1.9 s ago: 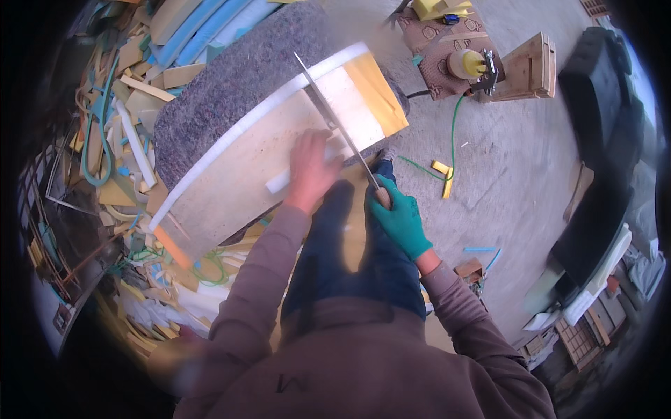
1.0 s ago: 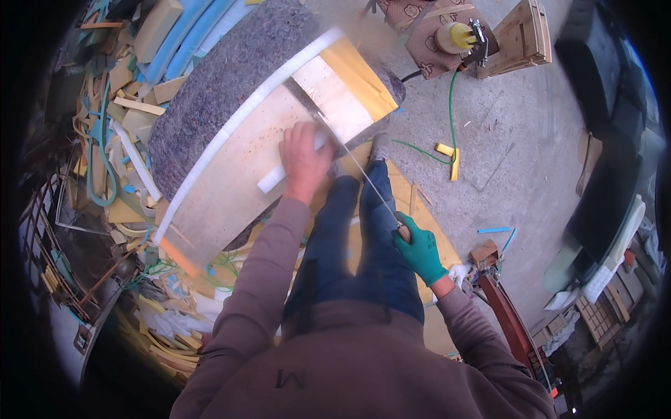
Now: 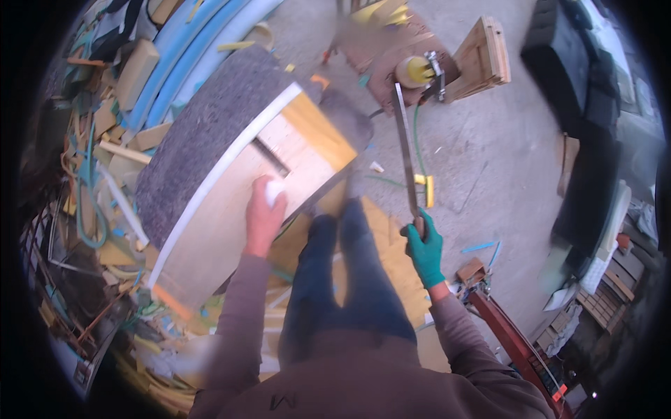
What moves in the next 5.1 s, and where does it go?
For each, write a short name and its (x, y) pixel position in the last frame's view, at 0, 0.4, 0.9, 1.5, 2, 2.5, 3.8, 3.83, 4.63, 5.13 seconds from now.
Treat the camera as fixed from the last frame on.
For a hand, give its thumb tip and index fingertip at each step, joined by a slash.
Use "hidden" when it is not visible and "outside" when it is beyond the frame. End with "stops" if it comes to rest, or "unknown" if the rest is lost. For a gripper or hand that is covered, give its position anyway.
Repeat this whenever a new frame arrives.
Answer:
large cleaver with wooden handle: (406, 152) (405, 54) (410, 36) (398, 34) stops
curved plywood panel with foam edging: (243, 197) (243, 197) (243, 197) (243, 197) (247, 200) (243, 208) (202, 207) (205, 202) (231, 176) (218, 188)
short white foam strip: (274, 193) (265, 196) (267, 203) (268, 199) (271, 291) (271, 265) (166, 306) (167, 303) hidden hidden
left hand: (283, 194)/(269, 179) (282, 199)/(263, 187) (282, 205)/(263, 194) (283, 200)/(266, 191) (249, 262)/(243, 265) (234, 264)/(238, 263) (167, 290)/(163, 290) (170, 287)/(160, 285) (176, 261)/(161, 248) (171, 273)/(155, 259)
right hand: (408, 226)/(417, 208) (384, 104)/(388, 101) (375, 53)/(390, 55) (378, 105)/(373, 103) (383, 134)/(380, 125) (344, 122)/(348, 114) (215, 205)/(197, 200) (215, 203)/(197, 197) (425, 125)/(443, 110) (419, 78)/(428, 68)

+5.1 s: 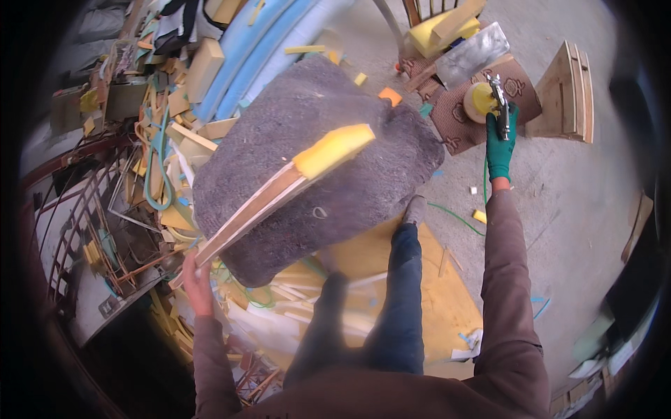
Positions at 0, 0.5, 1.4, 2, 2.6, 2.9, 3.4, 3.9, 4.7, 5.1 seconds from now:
curved plywood panel with foam edging: (267, 197) (283, 186) (228, 241) (220, 244) (213, 253) (213, 253) (223, 244) (228, 238) (231, 236) (240, 227)
glue spray gun with yellow cup: (491, 102) (474, 225) (196, 308) (181, 315) (174, 313) (173, 315) (181, 307) (186, 308) (190, 305) (207, 296)
right hand: (490, 114)/(502, 103) (482, 227)/(500, 208) (214, 300)/(206, 289) (194, 309)/(184, 298) (181, 306)/(178, 298) (180, 309)/(177, 300) (188, 301)/(184, 292) (193, 302)/(190, 293) (196, 300)/(194, 292) (211, 291)/(211, 283)

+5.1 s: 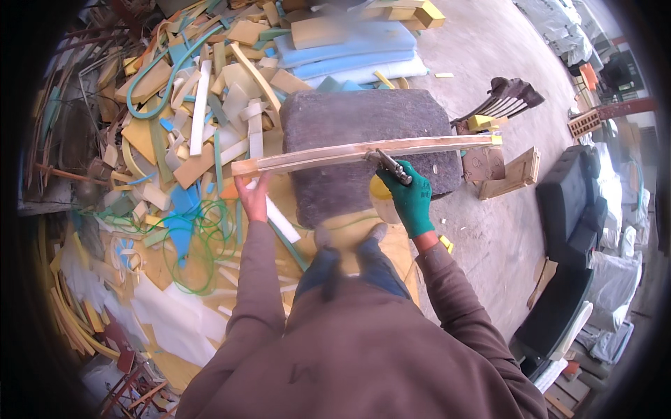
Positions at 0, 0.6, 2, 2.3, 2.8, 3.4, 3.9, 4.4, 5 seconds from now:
curved plywood panel with foam edging: (367, 151) (374, 150) (371, 154) (372, 154) (364, 161) (355, 170) (365, 163) (365, 152) (357, 148)
short white foam strip: (278, 218) (274, 219) (258, 224) (254, 227) (243, 236) (241, 235) (239, 235) (262, 224) (295, 241)
glue spray gun with yellow cup: (389, 173) (425, 167) (493, 161) (503, 163) (503, 172) (496, 159) (489, 157) stops
left hand: (267, 174)/(243, 168) (261, 175)/(238, 168) (242, 180)/(225, 174) (239, 182)/(222, 175) (226, 187)/(210, 183) (215, 186)/(197, 183) (222, 189)/(210, 184) (253, 180)/(225, 174) (304, 260)/(300, 248)
right hand: (382, 174)/(389, 165) (417, 166)/(423, 161) (490, 157)/(491, 155) (502, 154)/(501, 156) (506, 167)/(505, 172) (492, 160)/(491, 163) (481, 179)/(490, 172) (380, 153)/(376, 133) (387, 147)/(384, 135)

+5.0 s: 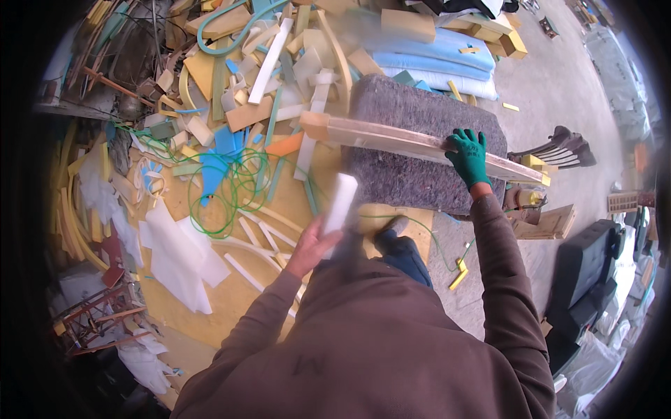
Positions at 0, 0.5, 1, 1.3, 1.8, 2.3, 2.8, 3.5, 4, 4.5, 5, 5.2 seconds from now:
short white foam strip: (338, 212) (280, 141) (290, 125) (293, 141) (343, 113) (341, 124) (335, 124) (331, 99) (333, 100) (334, 111) stops
left hand: (340, 232)/(339, 220) (274, 139)/(295, 142) (292, 133)/(292, 129) (296, 143)/(279, 125) (354, 117)/(307, 104) (346, 134)/(337, 138) (304, 121)/(308, 103) (298, 111)/(298, 95) (298, 111)/(299, 95) (299, 115)/(304, 99) stops

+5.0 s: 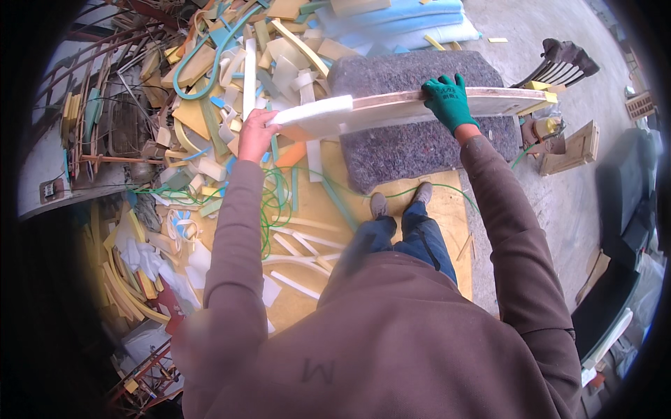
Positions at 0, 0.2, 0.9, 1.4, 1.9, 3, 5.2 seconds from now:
left hand: (278, 127)/(276, 113) (279, 130)/(275, 110) (307, 123)/(303, 104) (309, 123)/(303, 108) (339, 115)/(328, 100) (348, 111)/(340, 96) (294, 228)/(268, 227)
right hand: (427, 100)/(425, 93) (427, 99)/(424, 93) (427, 98)/(425, 94) (427, 98)/(425, 95) (427, 96)/(425, 95) (429, 96)/(425, 90) (455, 94)/(447, 81)

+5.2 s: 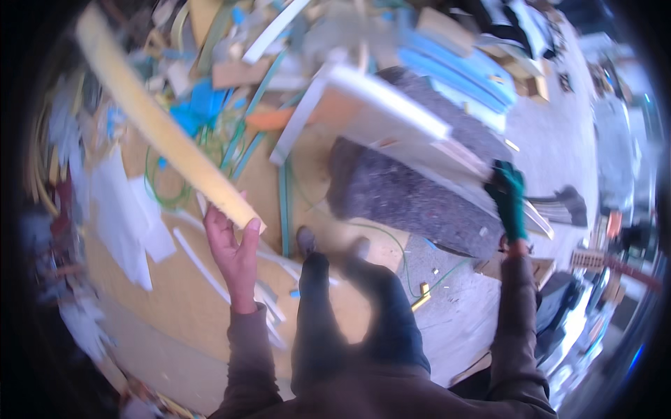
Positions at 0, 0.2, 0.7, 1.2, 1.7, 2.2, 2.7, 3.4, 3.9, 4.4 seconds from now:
curved plywood panel with foam edging: (430, 157) (450, 172) (479, 189) (499, 198) (466, 179) (457, 177) (456, 173) (452, 175) (453, 173) (459, 178)
short white foam strip: (388, 102) (388, 102) (388, 102) (388, 102) (383, 103) (378, 103) (381, 103) (368, 98) (379, 102) (379, 102)
long yellow foam strip: (163, 131) (502, 84) (491, 158) (505, 171) (508, 194) (495, 188) (495, 182) (489, 179) stops
left hand: (254, 226)/(218, 204) (395, 148)/(398, 110) (409, 132)/(418, 109) (410, 140)/(423, 121) (404, 140)/(419, 109) (405, 137)/(417, 118) (411, 138)/(425, 119) (411, 134)/(416, 122) (427, 153)/(443, 130) (424, 153)/(435, 136)
right hand: (491, 185)/(495, 169) (470, 182)/(478, 171) (453, 172)/(466, 157) (472, 185)/(497, 156) (474, 176)/(480, 153) (461, 176)/(466, 152) (457, 169)/(461, 148) (448, 162)/(452, 145) (448, 159)/(451, 147) (474, 178)/(481, 164)

